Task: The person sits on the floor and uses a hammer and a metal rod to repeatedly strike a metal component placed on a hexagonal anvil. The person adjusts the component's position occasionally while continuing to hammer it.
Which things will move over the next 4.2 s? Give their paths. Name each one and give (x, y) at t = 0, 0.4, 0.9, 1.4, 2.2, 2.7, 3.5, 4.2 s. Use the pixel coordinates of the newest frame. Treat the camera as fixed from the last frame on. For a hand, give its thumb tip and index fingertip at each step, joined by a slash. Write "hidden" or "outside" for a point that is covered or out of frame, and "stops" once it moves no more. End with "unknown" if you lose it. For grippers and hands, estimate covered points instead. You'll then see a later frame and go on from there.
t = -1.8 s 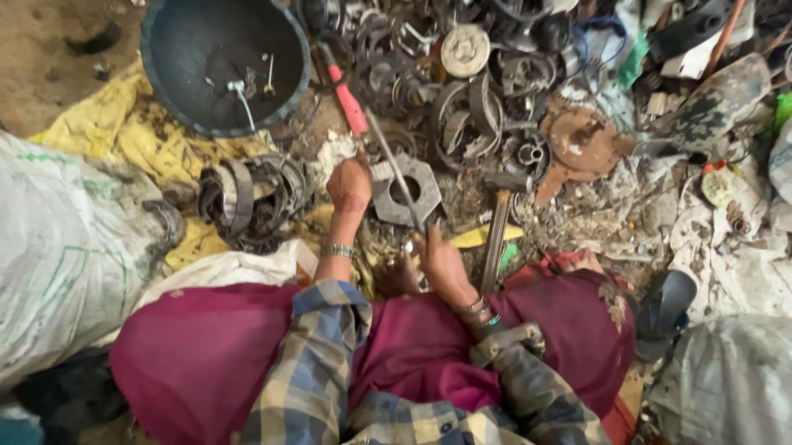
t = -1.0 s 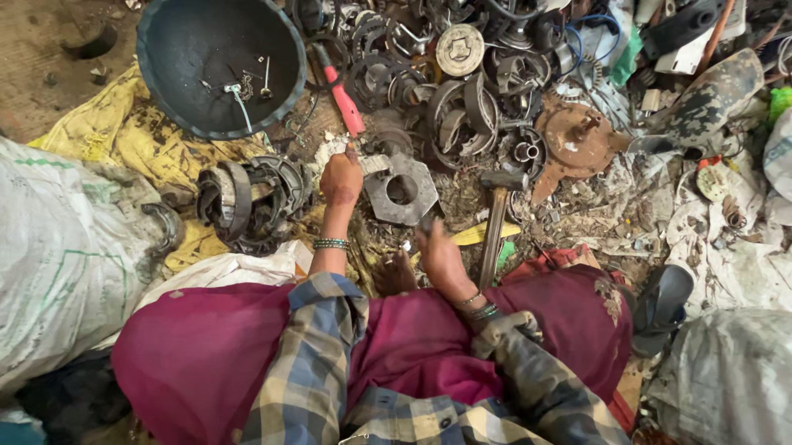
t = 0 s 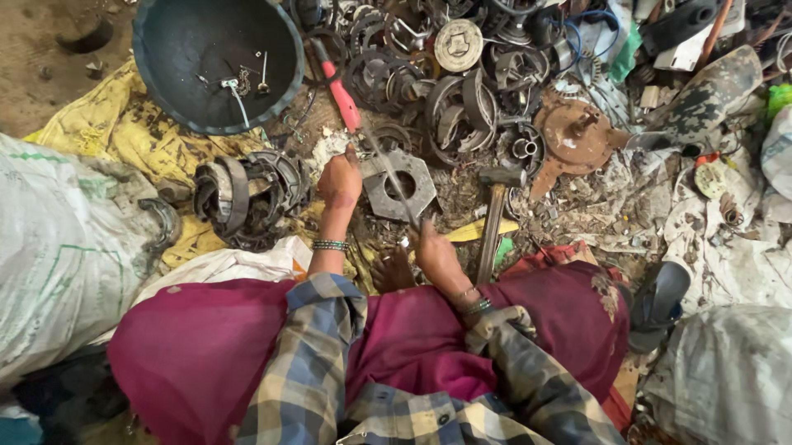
long flat metal rod: (392, 176) (432, 176) (429, 185) (429, 179) (409, 151) (422, 150) (398, 172) (438, 161)

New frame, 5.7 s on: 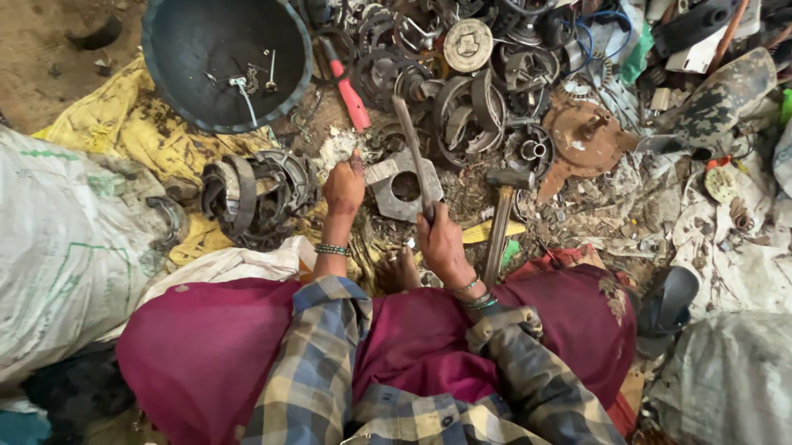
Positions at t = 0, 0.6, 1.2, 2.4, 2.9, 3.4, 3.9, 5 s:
long flat metal rod: (416, 158) (396, 178) (484, 166) (570, 205) (589, 203) (579, 207) (557, 211) (557, 211)
wooden-handled hammer: (504, 205) (504, 205) (504, 205) (504, 205) (504, 205) (504, 205) (499, 198) (474, 185)
curved silver brake shoe: (374, 172) (368, 176) (320, 160) (252, 165) stops
curved dark gray brake shoe: (459, 124) (459, 124) (459, 124) (459, 124) (455, 123) (434, 164) (417, 178) (420, 177)
left hand: (356, 152)/(353, 172) (356, 153)/(358, 168) (331, 147)/(322, 166) (449, 172)/(434, 146) (459, 133)/(441, 126) (425, 189)/(413, 170) (419, 208)/(407, 183) (412, 213)/(409, 197)
right hand: (419, 221)/(430, 216) (412, 226)/(421, 222) (475, 215)/(475, 223) (509, 232)/(520, 231) (513, 228)/(522, 227) (489, 232)/(508, 229) (480, 224)/(498, 220) (455, 215)/(467, 209)

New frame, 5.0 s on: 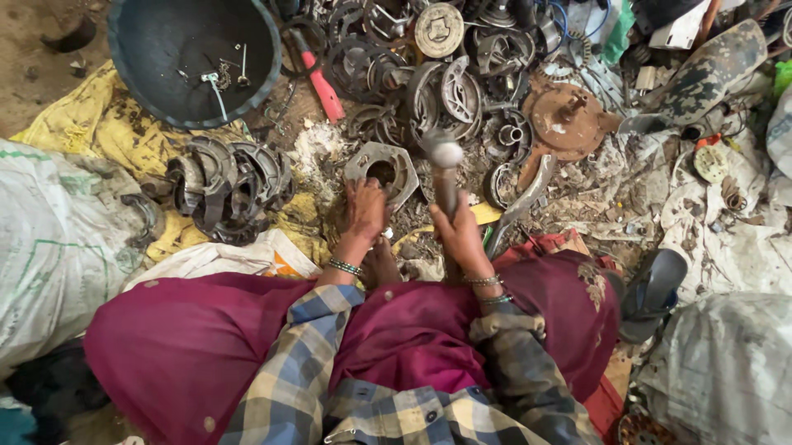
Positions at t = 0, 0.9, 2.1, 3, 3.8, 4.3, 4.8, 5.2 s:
wooden-handled hammer: (445, 176) (459, 173) (457, 176) (493, 170) (431, 189) (453, 185) (502, 175) (465, 171)
left hand: (391, 206)/(388, 191) (399, 205)/(394, 189) (403, 198)/(393, 182) (406, 204)/(395, 190) (400, 201)/(395, 193) (411, 196)/(399, 177) (415, 204)/(403, 188) (414, 192)/(403, 176)
right hand: (429, 207)/(443, 200) (444, 203)/(454, 193) (446, 203)/(453, 204) (456, 199)/(464, 191) (429, 214)/(444, 214) (442, 213)/(451, 213) (467, 202)/(467, 206) (455, 200)/(459, 200)

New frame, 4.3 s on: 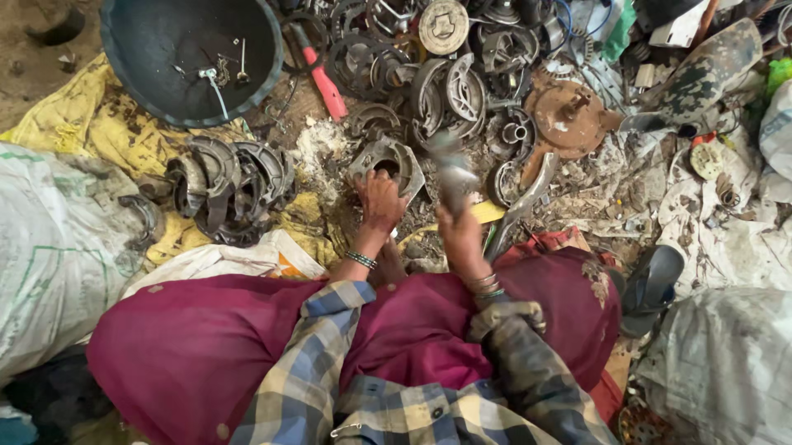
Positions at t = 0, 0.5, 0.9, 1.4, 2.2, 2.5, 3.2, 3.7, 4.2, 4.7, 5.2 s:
wooden-handled hammer: (454, 183) (505, 173) (467, 169) (445, 180) (481, 162) (457, 176) (433, 181) (484, 171) (512, 176) (498, 165) (455, 181)
right hand: (441, 210)/(450, 210) (468, 199)/(468, 203) (455, 197)/(459, 198) (439, 204)/(446, 209) (470, 200)/(471, 196) (444, 201)/(451, 201) (439, 204)/(448, 205) (458, 201)/(462, 196) (481, 208)/(476, 205) (480, 202)/(477, 194) (447, 212)/(454, 214)

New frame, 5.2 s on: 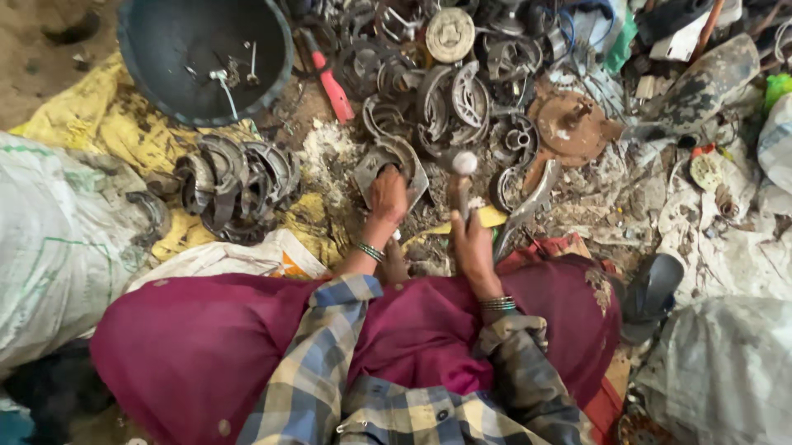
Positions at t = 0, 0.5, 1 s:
wooden-handled hammer: (460, 184) (441, 187) (464, 186)

